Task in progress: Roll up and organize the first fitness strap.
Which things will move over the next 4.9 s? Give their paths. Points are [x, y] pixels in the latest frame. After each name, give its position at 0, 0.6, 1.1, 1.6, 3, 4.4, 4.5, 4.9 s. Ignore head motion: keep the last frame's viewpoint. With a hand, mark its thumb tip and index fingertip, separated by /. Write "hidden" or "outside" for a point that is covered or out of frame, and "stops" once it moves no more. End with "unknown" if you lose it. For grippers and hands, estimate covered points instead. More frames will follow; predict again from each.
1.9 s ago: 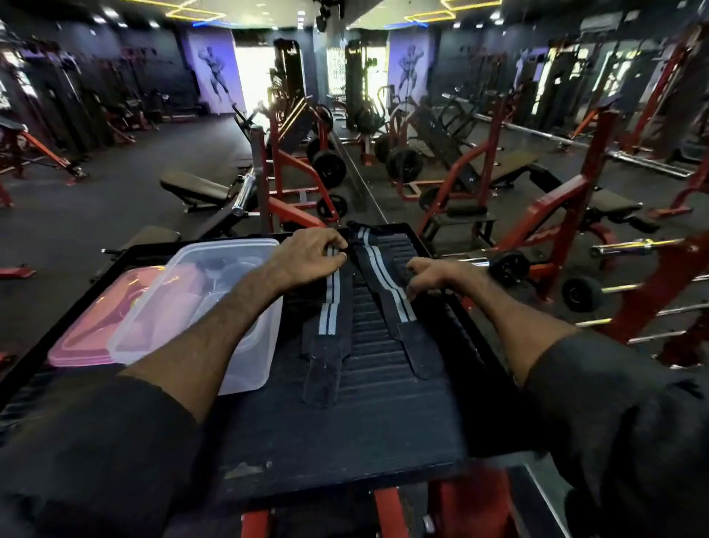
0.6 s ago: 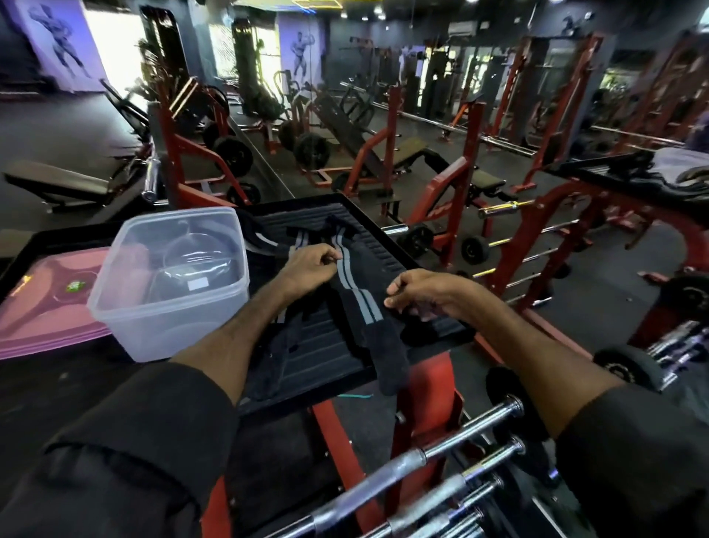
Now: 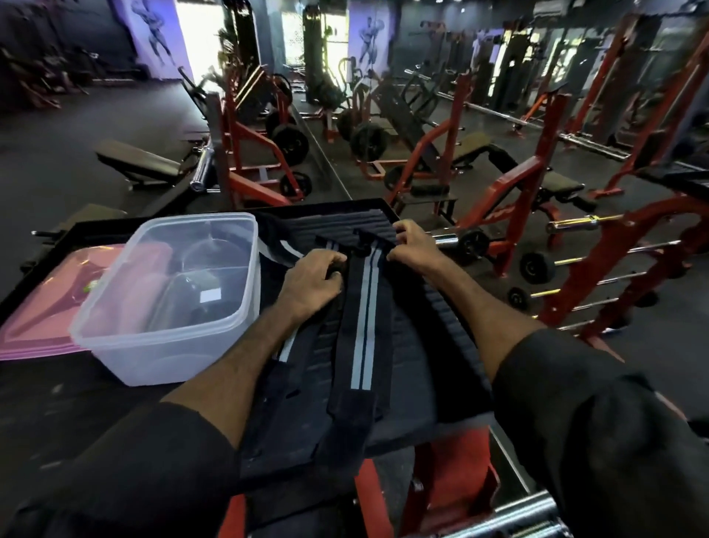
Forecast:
black fitness strap with grey stripes: [366, 336] [362, 313] [376, 298] [417, 304] [421, 275] [397, 366] [397, 367] [395, 376]
left hand: [336, 275]/[341, 257] [346, 283]/[353, 275] [352, 289]/[354, 274] [360, 285]/[362, 278] [433, 256]/[420, 284] [371, 278]/[379, 263] stops
right hand: [385, 259]/[389, 236] [442, 224]/[433, 228] [461, 224]/[465, 224] [493, 219]/[495, 226] [496, 136]/[486, 122] [403, 275]/[388, 252] [402, 268]/[388, 247] [396, 265]/[386, 275]

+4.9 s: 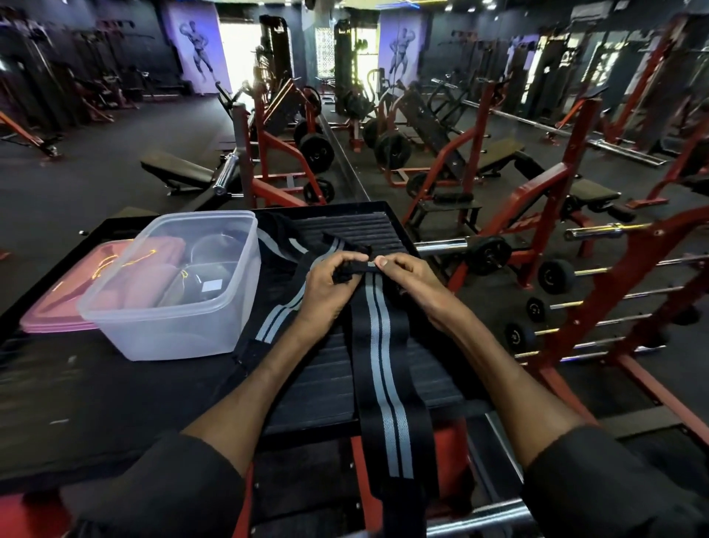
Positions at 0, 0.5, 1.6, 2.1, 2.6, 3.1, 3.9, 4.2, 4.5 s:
black fitness strap with grey stripes: [383, 372] [387, 373] [388, 379] [388, 376] [391, 382] [386, 381] [395, 379] [395, 375] [398, 369]
left hand: [360, 274]/[366, 257] [377, 281]/[377, 266] [382, 293]/[379, 271] [380, 306]/[378, 279] [382, 305]/[383, 288] [379, 310]/[375, 280] [380, 324]/[380, 291] stops
right hand: [379, 259]/[371, 270] [388, 270]/[385, 268] [389, 283]/[384, 275] [395, 276]/[389, 268] [387, 288]/[384, 286] [395, 279]/[382, 289] [394, 294]/[393, 281] [394, 289]/[387, 298] [396, 298]/[394, 287]

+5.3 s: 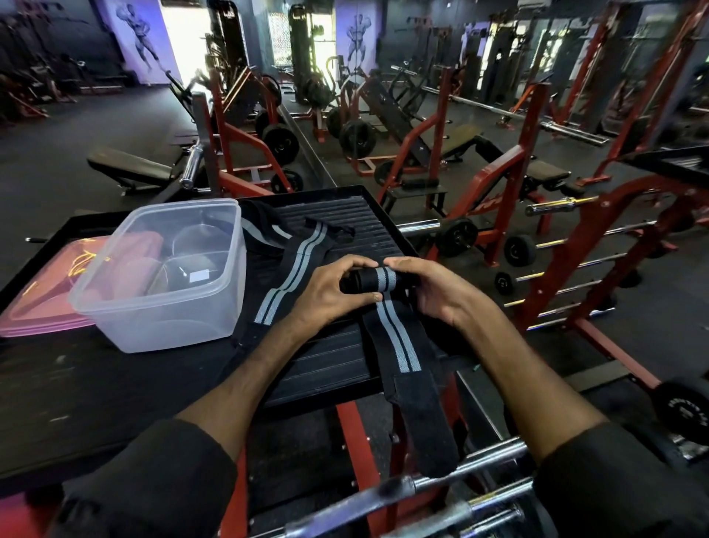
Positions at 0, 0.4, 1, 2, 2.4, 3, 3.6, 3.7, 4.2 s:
black fitness strap with grey stripes: [397, 333] [387, 324] [383, 307] [379, 295] [383, 292] [382, 287] [385, 274] [385, 273] [381, 280]
left hand: [380, 297]/[375, 265] [380, 282]/[378, 259] [380, 296]/[376, 261] [378, 298]/[375, 257] [382, 298]/[377, 268] [383, 307]/[372, 265] [383, 293]/[375, 265] [384, 298]/[374, 262] [379, 306]/[374, 260]
right hand: [387, 264]/[378, 267] [388, 274]/[385, 262] [387, 269]/[382, 273] [387, 267]/[383, 267] [388, 297]/[385, 266] [392, 272]/[383, 275] [401, 291]/[389, 250] [401, 276]/[388, 244] [393, 279]/[384, 262]

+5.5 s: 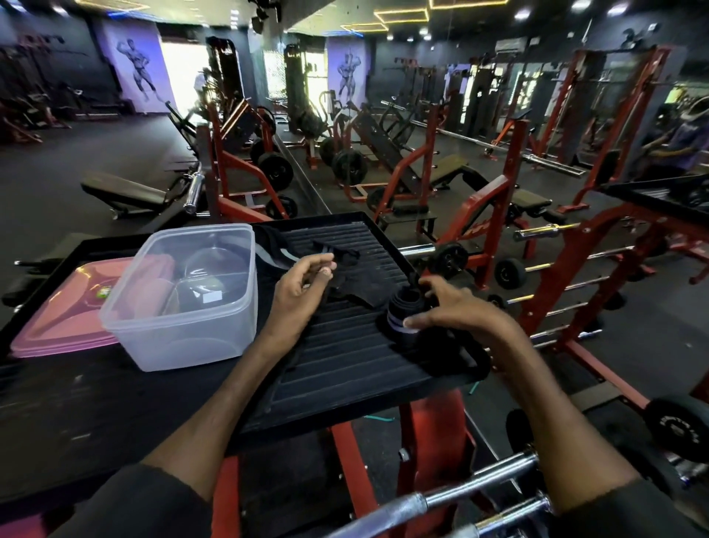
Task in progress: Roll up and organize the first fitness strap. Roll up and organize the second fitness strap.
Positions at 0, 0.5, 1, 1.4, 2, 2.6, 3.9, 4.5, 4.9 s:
black fitness strap with grey stripes: [407, 315] [393, 309] stops
black fitness strap with grey stripes: [327, 253] [296, 310] [294, 321] [290, 310] [312, 306] [298, 244] [321, 370] [322, 370] [320, 379]
left hand: [326, 272]/[333, 257] [290, 263]/[295, 253] [288, 261]/[290, 249] [299, 221]/[295, 212] [316, 229]/[313, 220] [283, 84]/[276, 87] [302, 300]/[302, 284] [302, 308]/[300, 285] [298, 317]/[298, 293]
right hand: [404, 324]/[414, 288] [322, 251]/[319, 241] [327, 249]/[325, 244] [326, 241]/[311, 224] [333, 248]/[337, 216] [309, 233]/[304, 228] [296, 291]/[303, 280] [306, 286]/[306, 276] [309, 302]/[306, 294]

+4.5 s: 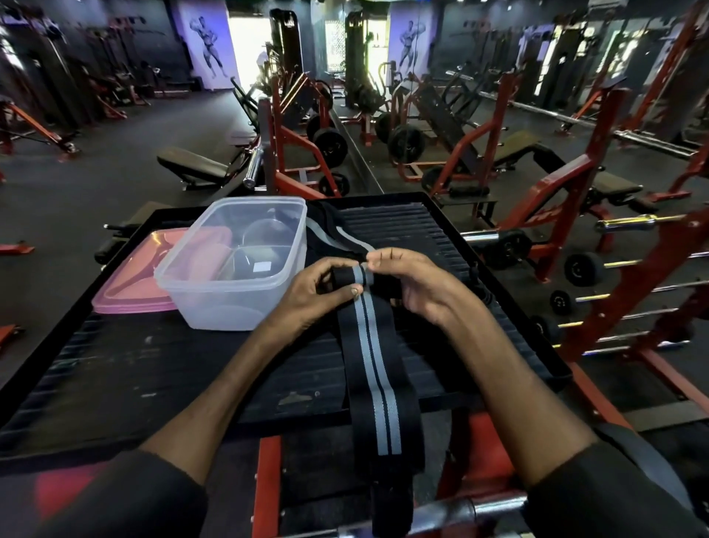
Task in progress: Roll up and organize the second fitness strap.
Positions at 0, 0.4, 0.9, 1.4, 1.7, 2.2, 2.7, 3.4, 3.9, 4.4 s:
black fitness strap with grey stripes: [374, 361] [373, 370] [375, 381] [371, 367] [369, 373] [361, 373] [366, 364] [366, 360] [365, 356] [371, 351]
left hand: [358, 293]/[357, 268] [353, 303]/[355, 277] [362, 331]/[360, 297] [361, 330]/[358, 299] [363, 331]/[356, 298] [351, 318]/[351, 293] [360, 333]/[352, 300] [364, 339]/[356, 297] [365, 338]/[358, 297] [354, 329]/[355, 303]
right hand: [364, 271]/[364, 260] [366, 288]/[363, 279] [364, 299]/[361, 299] [372, 323]/[368, 297] [369, 298]/[359, 305] [368, 326]/[371, 298] [379, 313]/[376, 284] [378, 286]/[357, 287] [376, 295]/[362, 307] [374, 309]/[369, 291]

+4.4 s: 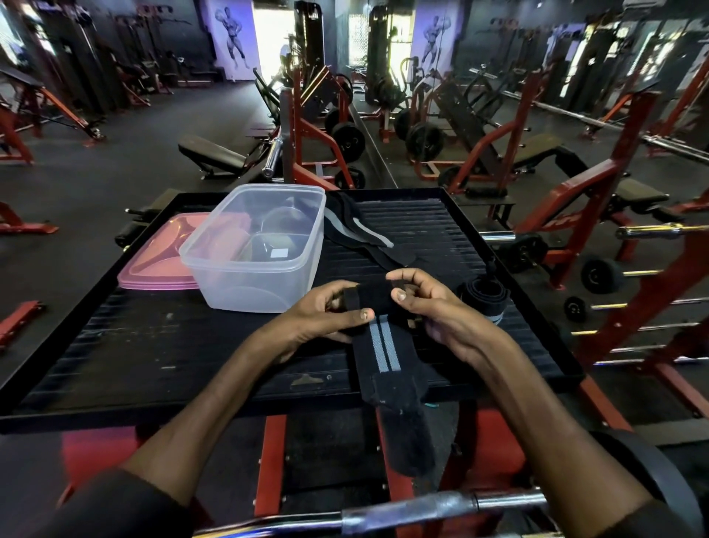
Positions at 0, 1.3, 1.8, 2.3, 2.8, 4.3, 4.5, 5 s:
black fitness strap with grey stripes: [383, 338] [376, 303] [381, 290] [377, 284] [380, 276] [418, 308] [438, 319] [440, 311]
left hand: [368, 315]/[370, 291] [370, 315]/[363, 272] [371, 293]/[371, 267] [374, 307]/[368, 262] [371, 289]/[375, 271] [388, 302]/[388, 261] [418, 321]/[414, 270] [445, 341]/[441, 291]
right hand: [388, 297]/[384, 279] [388, 287]/[374, 279] [390, 293]/[382, 259] [379, 280]/[370, 268] [384, 300]/[379, 261] [410, 334]/[413, 283] [444, 286]/[454, 228] [462, 319]/[477, 281]

